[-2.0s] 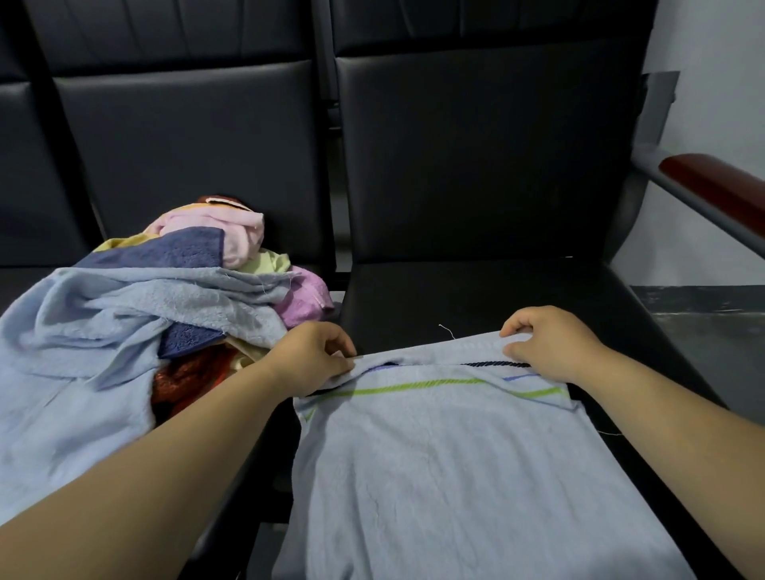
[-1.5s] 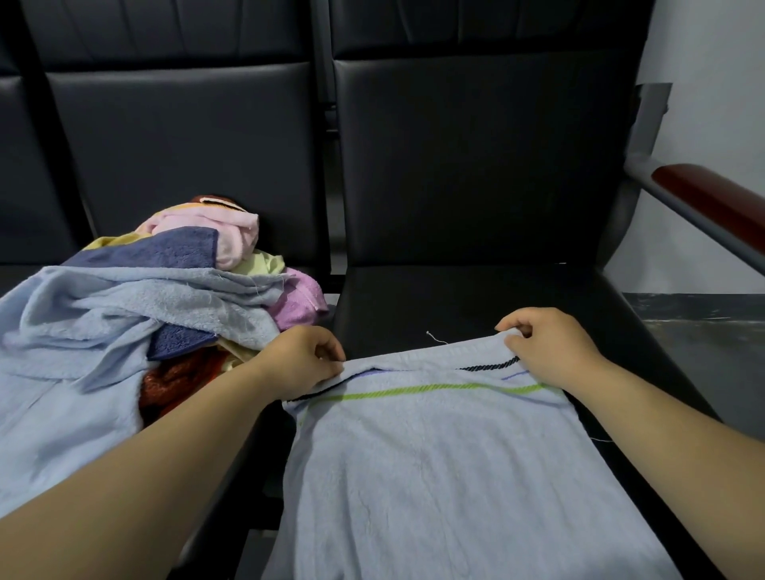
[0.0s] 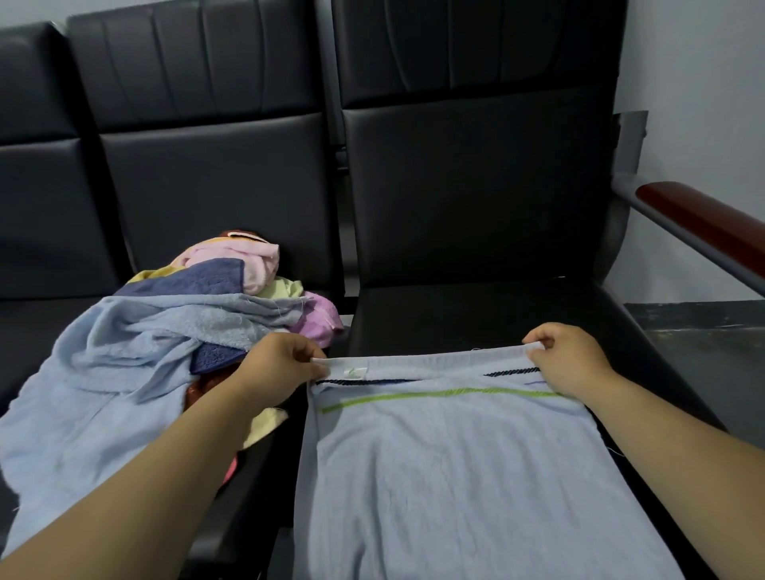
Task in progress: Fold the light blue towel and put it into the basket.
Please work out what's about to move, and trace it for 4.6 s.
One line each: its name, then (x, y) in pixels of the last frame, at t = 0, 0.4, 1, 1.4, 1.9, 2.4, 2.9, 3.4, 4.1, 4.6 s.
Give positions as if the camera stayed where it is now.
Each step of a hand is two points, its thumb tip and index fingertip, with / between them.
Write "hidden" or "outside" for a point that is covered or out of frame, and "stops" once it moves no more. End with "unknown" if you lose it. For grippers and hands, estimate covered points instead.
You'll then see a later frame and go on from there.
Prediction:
light blue towel with stripes: (460, 472) (445, 409) (471, 328) (480, 451) (465, 452) (467, 449) (477, 452) (474, 405) (477, 409) (469, 375)
left hand: (326, 370)/(321, 368) (306, 280)/(311, 268) (304, 343)/(306, 351) (319, 453)/(326, 448) (365, 355)/(368, 355) (396, 415)/(397, 405) (357, 441)/(365, 424) (364, 333)/(363, 327) (482, 398)/(465, 383) (481, 487)/(498, 464)
right hand: (532, 347)/(523, 346) (556, 255)/(538, 248) (661, 307)/(617, 303) (626, 432)/(595, 424) (535, 373)/(534, 374) (523, 381)/(528, 382) (575, 459)/(554, 434) (573, 345)/(567, 334) (545, 405)/(524, 386) (523, 439)/(519, 426)

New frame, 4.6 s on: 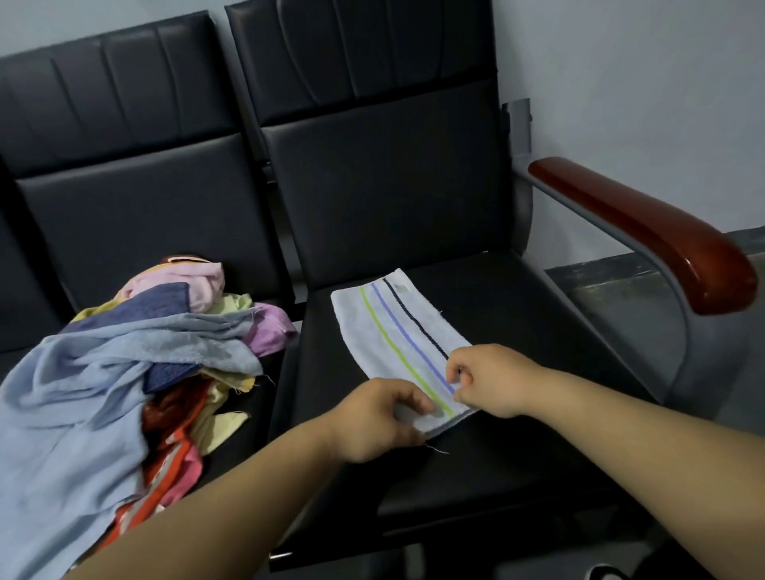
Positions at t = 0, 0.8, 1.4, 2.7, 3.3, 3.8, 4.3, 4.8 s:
light blue towel with stripes: (400, 347) (395, 349) (402, 389) (390, 367) (401, 369) (405, 360) stops
left hand: (419, 438)/(431, 415) (344, 361)/(336, 356) (332, 339)/(340, 337) (379, 426)/(385, 390) (360, 360)/(359, 355) (359, 347)/(354, 330) (367, 375)/(390, 359) (371, 378)/(391, 360)
right hand: (454, 393)/(449, 382) (447, 336)/(443, 326) (440, 326)/(431, 322) (425, 389)/(419, 386) (449, 369)/(438, 344) (448, 335)/(440, 331) (438, 333)/(427, 334) (440, 349)/(426, 341)

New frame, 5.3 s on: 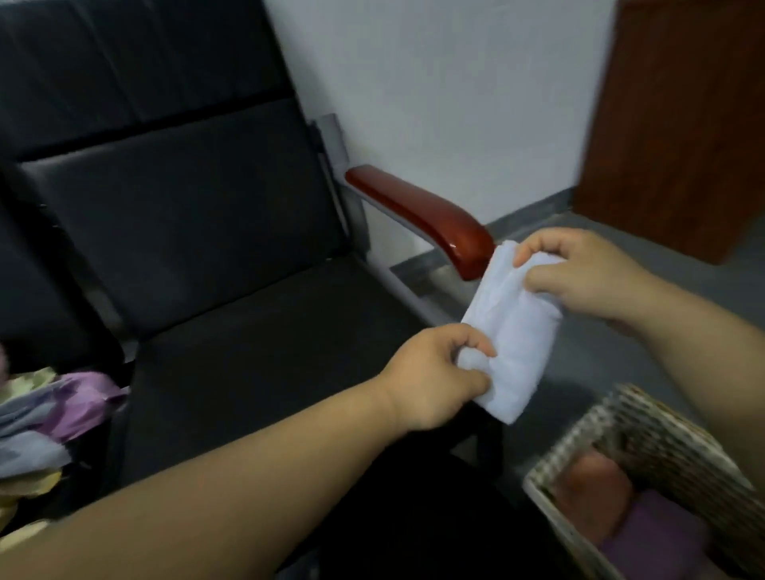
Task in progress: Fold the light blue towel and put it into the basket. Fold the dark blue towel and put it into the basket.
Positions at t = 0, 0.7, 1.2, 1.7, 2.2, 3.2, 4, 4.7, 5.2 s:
light blue towel with stripes: (512, 331) (609, 493) (645, 499) hidden hidden hidden hidden hidden hidden
plain light blue towel: (26, 433) (26, 433) (26, 433) (26, 433) outside (198, 388) (244, 336) (223, 372) (209, 398)
left hand: (481, 380)/(495, 358) (576, 475)/(574, 481) (526, 414)/(534, 393) (23, 489)/(21, 464) outside (124, 354)/(109, 322) (188, 438)/(193, 435) (169, 469)/(170, 458) (152, 422)/(156, 420)
right hand: (529, 284)/(513, 274) (620, 485)/(613, 470) (582, 402)/(575, 378) (169, 409)/(158, 371) outside (214, 268)/(221, 254) (226, 439)/(228, 430) (300, 382)/(263, 415) (269, 390)/(254, 394)

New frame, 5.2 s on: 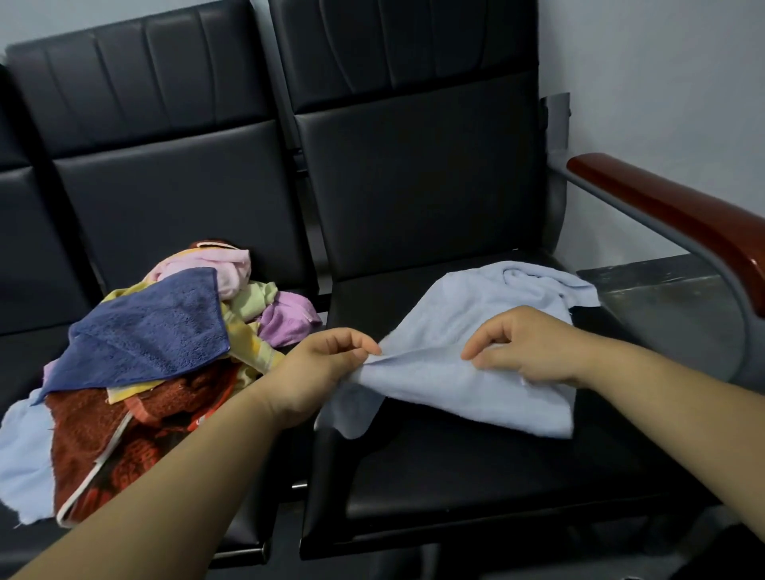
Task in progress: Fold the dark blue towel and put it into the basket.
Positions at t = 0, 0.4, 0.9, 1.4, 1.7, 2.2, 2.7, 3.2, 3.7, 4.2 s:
plain light blue towel: (460, 353) (455, 348) (448, 347) (459, 338) (453, 342) (442, 345) (446, 342) (444, 342) (588, 184) (524, 298)
left hand: (369, 355)/(381, 355) (380, 345)/(385, 344) (373, 344)/(389, 345) (396, 363)/(407, 359) (374, 309)/(390, 309) (363, 329)/(385, 332) (385, 369)/(399, 360) (365, 371)/(377, 365) (334, 57)/(321, 1) (309, 190)/(331, 168)
right hand: (473, 362)/(463, 362) (463, 353)/(459, 349) (465, 326)/(453, 334) (484, 293)/(460, 306) (470, 363)/(460, 357) (458, 328)/(451, 333) (490, 292)/(465, 296) (506, 297)/(471, 316) (568, 111)/(547, 84) (552, 157)/(502, 141)

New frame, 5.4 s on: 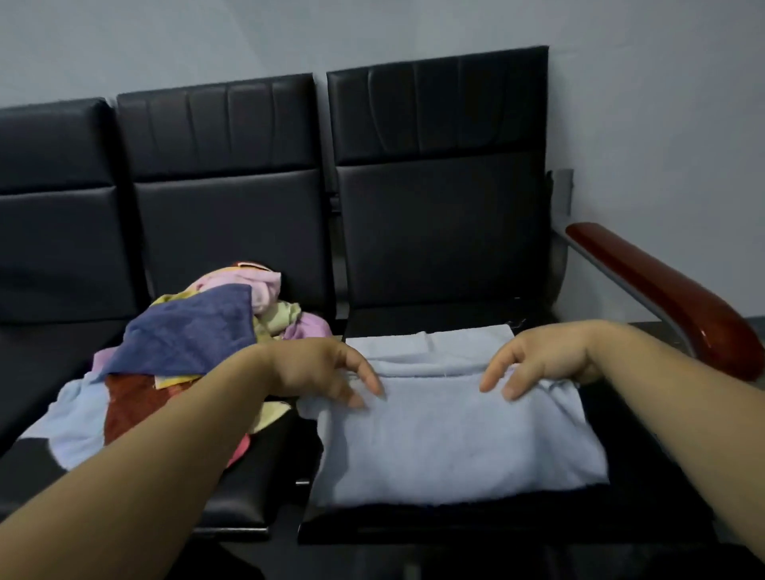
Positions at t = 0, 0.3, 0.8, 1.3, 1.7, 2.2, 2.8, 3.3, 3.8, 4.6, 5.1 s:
plain light blue towel: (454, 425) (456, 464) (452, 461) (447, 451) (443, 447) (444, 449) (443, 447) (434, 437) (416, 258) (439, 424) (435, 410)
left hand: (360, 409)/(375, 395) (372, 421)/(386, 416) (344, 384)/(350, 384) (332, 380)/(336, 379) (332, 381)/(335, 377) (332, 380)/(335, 379) (332, 364)/(329, 367) (319, 345)/(317, 345) (289, 187)/(297, 187) (321, 397)/(322, 399) (335, 369)/(337, 370)
right hand: (508, 401)/(486, 395) (493, 414)/(480, 409) (489, 373)/(483, 365) (496, 355)/(496, 345) (489, 353)/(485, 349) (493, 347)/(486, 346) (500, 357)/(489, 352) (503, 330)/(499, 321) (542, 163)/(528, 165) (542, 386)/(533, 380) (515, 352)/(507, 347)

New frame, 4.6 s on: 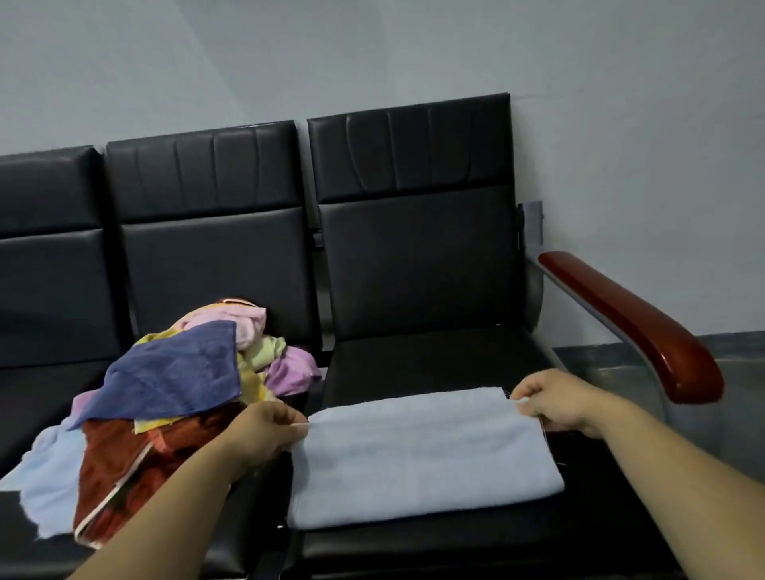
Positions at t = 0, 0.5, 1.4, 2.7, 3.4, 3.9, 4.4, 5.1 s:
plain light blue towel: (421, 457) (419, 441) (427, 432) (416, 391) (420, 459) (419, 452) (422, 438) (424, 444)
left hand: (303, 434)/(304, 437) (319, 403)/(321, 405) (426, 441)/(423, 433) (374, 417)/(370, 415) (366, 412)/(366, 406) (365, 406)/(365, 400) (400, 457)/(403, 445) (388, 451)/(388, 432)
right hand: (521, 413)/(512, 407) (495, 379)/(487, 375) (462, 410)/(449, 399) (467, 411)/(461, 404) (455, 405)/(445, 393) (446, 400)/(441, 397) (440, 399)/(434, 400) (438, 430)/(429, 417)

